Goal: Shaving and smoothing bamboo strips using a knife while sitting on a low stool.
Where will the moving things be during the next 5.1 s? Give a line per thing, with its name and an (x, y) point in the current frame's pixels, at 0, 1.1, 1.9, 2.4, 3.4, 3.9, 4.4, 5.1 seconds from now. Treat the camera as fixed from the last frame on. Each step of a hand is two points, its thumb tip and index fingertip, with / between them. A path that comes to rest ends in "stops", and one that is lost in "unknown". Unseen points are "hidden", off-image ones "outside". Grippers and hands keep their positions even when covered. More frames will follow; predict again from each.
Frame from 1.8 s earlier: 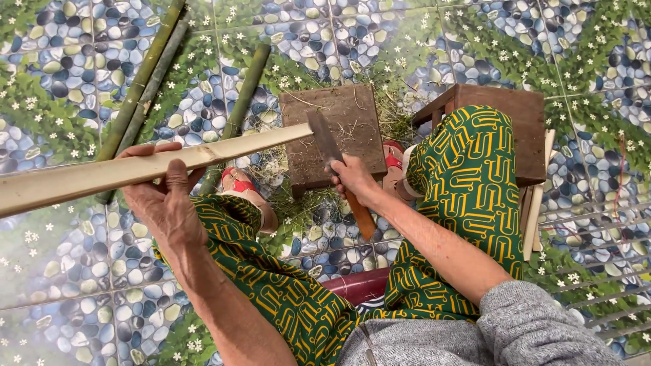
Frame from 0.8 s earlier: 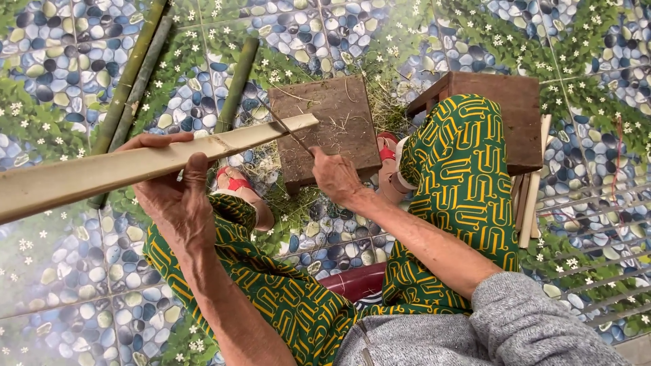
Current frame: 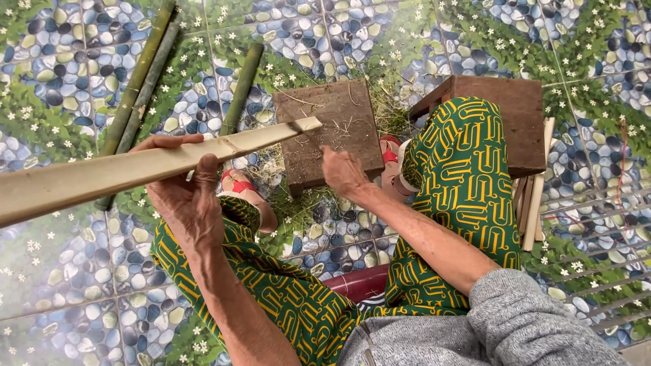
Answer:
split bamboo strip: (185, 159) (158, 172) (218, 228) (242, 242) (178, 271) (167, 215) (156, 228) outside
knife with orange wooden handle: (320, 148) (342, 162) (380, 194) (375, 187) (371, 188) (371, 191) (374, 194) (364, 199)
left hand: (210, 153)/(176, 145) (185, 159)/(157, 149) (253, 216)/(238, 203) (270, 238)/(257, 226) (255, 267)/(231, 253) (221, 224)/(209, 215) (183, 235)/(166, 224) unknown
right hand: (324, 157)/(322, 151) (337, 172)/(334, 175) (372, 200)/(364, 194) (368, 197)/(360, 189) (361, 194)/(354, 184) (363, 194)/(355, 184) (363, 190)/(369, 190) (364, 195)/(363, 171)

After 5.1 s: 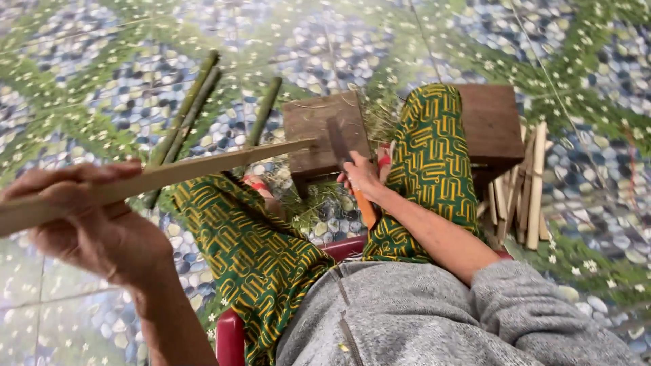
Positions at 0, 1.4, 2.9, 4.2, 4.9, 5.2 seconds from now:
split bamboo strip: (178, 173) (173, 188) (166, 184) (139, 205) (125, 193) (128, 191)
knife with orange wooden handle: (349, 171) (265, 181) (290, 171) (321, 170) stops
left hand: (65, 176)/(63, 181) (100, 176)/(92, 200) (87, 178)/(89, 199) (70, 244)/(120, 200) (79, 195)/outside (44, 198)/outside
right hand: (346, 164)/(348, 150) (280, 189)/(269, 167) (297, 181)/(289, 165) (323, 175)/(321, 167) (327, 176)/(324, 163) (328, 176)/(325, 163)

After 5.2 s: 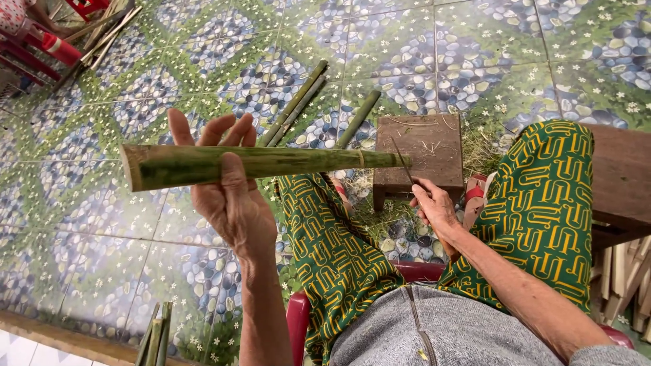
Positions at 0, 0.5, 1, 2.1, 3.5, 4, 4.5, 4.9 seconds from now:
split bamboo strip: (273, 162) (281, 164) (301, 167) (308, 182) (302, 177) (289, 182) (286, 182) (278, 183)
knife with orange wooden handle: (413, 183) (414, 183) (414, 183) (425, 180) (432, 192) (432, 200) (433, 196) (434, 190)
left hand: (228, 154)/(175, 120) (217, 154)/(193, 146) (210, 161)/(189, 154) (197, 191)/(215, 197) (172, 186)/(184, 185) (162, 195)/(163, 197) (158, 196)/(164, 198) (145, 201)/(154, 189)
right hand: (415, 190)/(414, 178) (409, 186)/(409, 172) (409, 188)/(410, 175) (426, 185)/(425, 179) (430, 192)/(431, 189) (432, 191)/(427, 192) (436, 186)/(428, 188) (429, 177)/(427, 173)

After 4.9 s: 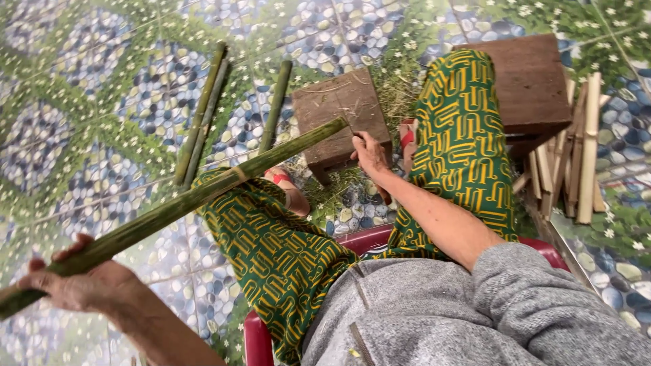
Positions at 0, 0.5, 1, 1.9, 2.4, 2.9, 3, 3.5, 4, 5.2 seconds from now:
split bamboo strip: (193, 199) (157, 215) (155, 215) (150, 229) (146, 238) (149, 238) (149, 241) (169, 248) (185, 246) (189, 254)
knife with orange wooden handle: (364, 148) (351, 152) (327, 178) (320, 190) (312, 180) (286, 203) (282, 213) (311, 196) (315, 210) (352, 182)
left hand: (22, 284)/(31, 264) outside/(20, 264) outside/(24, 258) outside/(47, 272) outside/(56, 276) outside/(65, 276) outside/(74, 280) outside/(108, 288) outside/(131, 293) outside/(141, 312)
right hand: (355, 137)/(353, 133) (349, 141)/(342, 147) (315, 164)/(313, 174) (307, 178)/(306, 191) (302, 183)/(299, 185) (301, 221)/(283, 187) (301, 229)/(282, 193) (328, 208)/(317, 194) (328, 215)/(322, 202) (356, 194)/(358, 191)

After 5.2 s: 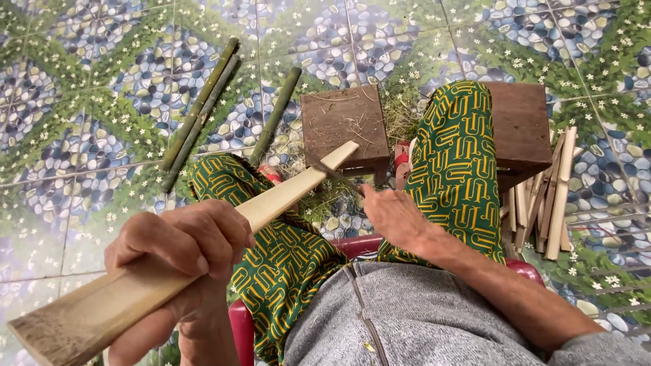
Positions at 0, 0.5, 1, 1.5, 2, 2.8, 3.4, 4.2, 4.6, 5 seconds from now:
knife with orange wooden handle: (357, 190) (329, 201) (346, 185) (335, 197) (362, 187) (363, 198) (367, 207) (375, 212) (371, 212) (336, 201)
left hand: (127, 356)/(189, 267) (122, 322)/(171, 242) (117, 318)/(169, 239) (121, 317)/(173, 239) (130, 346)/(186, 256) (144, 354)/(190, 263) (172, 364)/(223, 277) (176, 363)/(227, 284) (149, 354)/(203, 270) (150, 358)/(208, 267)
right hand: (360, 201)/(361, 200) (342, 210)/(333, 187) (352, 192)/(349, 183) (345, 200)/(338, 187) (352, 178)/(345, 194) (344, 184)/(351, 199) (349, 192)/(362, 208) (359, 200)/(368, 217) (356, 206)/(362, 220) (350, 211)/(334, 184)

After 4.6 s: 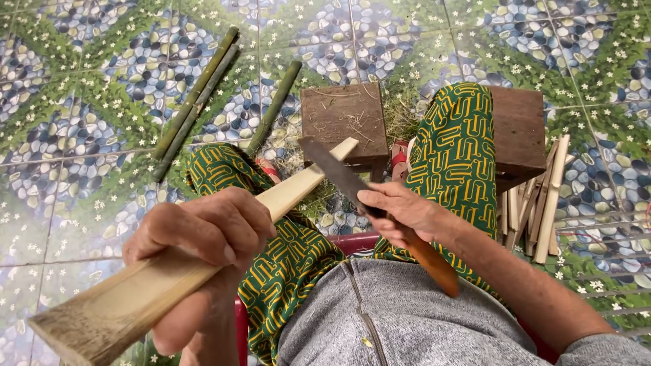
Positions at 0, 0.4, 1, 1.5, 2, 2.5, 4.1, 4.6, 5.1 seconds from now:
split bamboo strip: (271, 204) (270, 206) (252, 199) (231, 194) (234, 179) (241, 176) (174, 215) (152, 219) (126, 146)
knife with orange wooden handle: (374, 208) (339, 196) (339, 181) (361, 172) (371, 180) (360, 185) (377, 155) (375, 146) (373, 137)
left hand: (174, 342)/(217, 258) (175, 345)/(222, 256) (162, 277)/(191, 229) (116, 242)/(146, 212) (92, 221)/(123, 200) (94, 220)/(125, 201) (190, 193)/(192, 202) (139, 208)/(174, 201) (46, 183)/(105, 179)
right hand: (360, 202)/(365, 217) (353, 207)/(338, 179) (354, 197)/(343, 174) (364, 179)/(365, 182) (358, 162)/(358, 172) (347, 168)/(351, 182) (372, 165)/(370, 166) unknown

